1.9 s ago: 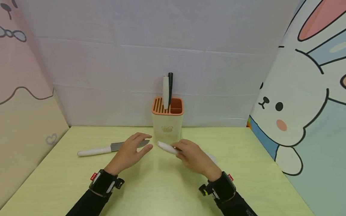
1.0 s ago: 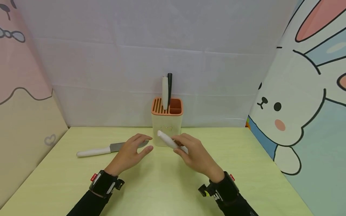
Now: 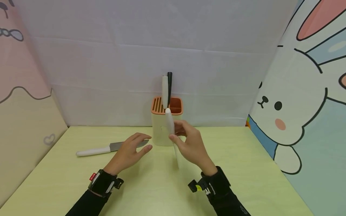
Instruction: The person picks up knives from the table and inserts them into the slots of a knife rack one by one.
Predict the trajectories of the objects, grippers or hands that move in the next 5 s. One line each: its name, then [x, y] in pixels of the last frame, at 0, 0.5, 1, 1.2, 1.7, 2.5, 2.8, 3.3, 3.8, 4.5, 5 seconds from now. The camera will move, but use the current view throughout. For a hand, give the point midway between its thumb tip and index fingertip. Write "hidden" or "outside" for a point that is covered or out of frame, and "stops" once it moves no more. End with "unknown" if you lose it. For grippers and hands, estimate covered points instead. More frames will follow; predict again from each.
all-white knife: [173, 138] [173, 137] [170, 139] [170, 139] [170, 139] [170, 139] [170, 140] [170, 139] [171, 139] [171, 138] [166, 126]
left hand: [151, 144] [151, 144] [151, 142] [151, 142] [151, 136] [165, 116] [171, 113] [173, 115] [174, 115] [173, 114] [167, 100]
right hand: [169, 130] [172, 128] [170, 130] [170, 130] [169, 130] [169, 130] [169, 130] [169, 130] [170, 130] [170, 129] [175, 126]

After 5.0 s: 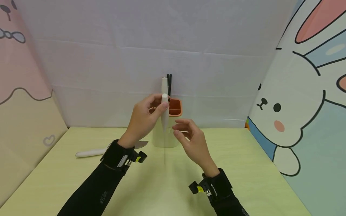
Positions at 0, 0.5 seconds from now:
all-white knife: [165, 127] [158, 108]
left hand: [167, 101] [159, 81]

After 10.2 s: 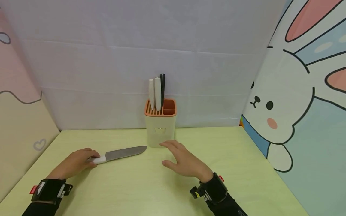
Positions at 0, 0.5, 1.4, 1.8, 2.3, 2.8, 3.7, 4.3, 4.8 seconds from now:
white-handled steel knife: [109, 156] [115, 157] [134, 160] [143, 160] [154, 160] [166, 162] [169, 164] stops
left hand: [97, 162] [104, 163] [123, 165] [132, 165] [144, 165] [155, 166] [158, 168] [157, 165] [150, 149]

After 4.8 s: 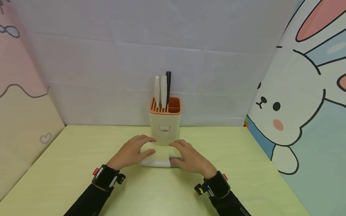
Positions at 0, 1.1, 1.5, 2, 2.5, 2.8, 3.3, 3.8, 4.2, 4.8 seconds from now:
white-handled steel knife: [172, 163] [172, 163] [173, 163] [173, 163] [174, 163] [175, 162] [178, 155] [177, 149] [176, 146] [174, 140]
left hand: [154, 147] [148, 143] [147, 142] [146, 141] [145, 140] [144, 139] [142, 137] [143, 137] [145, 138] [149, 140]
right hand: [170, 153] [157, 160] [154, 164] [155, 163] [155, 163] [156, 162] [161, 151] [163, 144] [164, 139] [166, 131]

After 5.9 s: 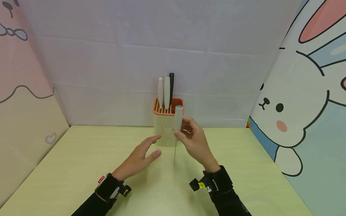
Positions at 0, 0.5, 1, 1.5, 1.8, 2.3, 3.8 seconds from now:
left hand: [159, 144] [161, 145] [163, 134] [175, 115] [180, 113] [180, 114] [175, 107]

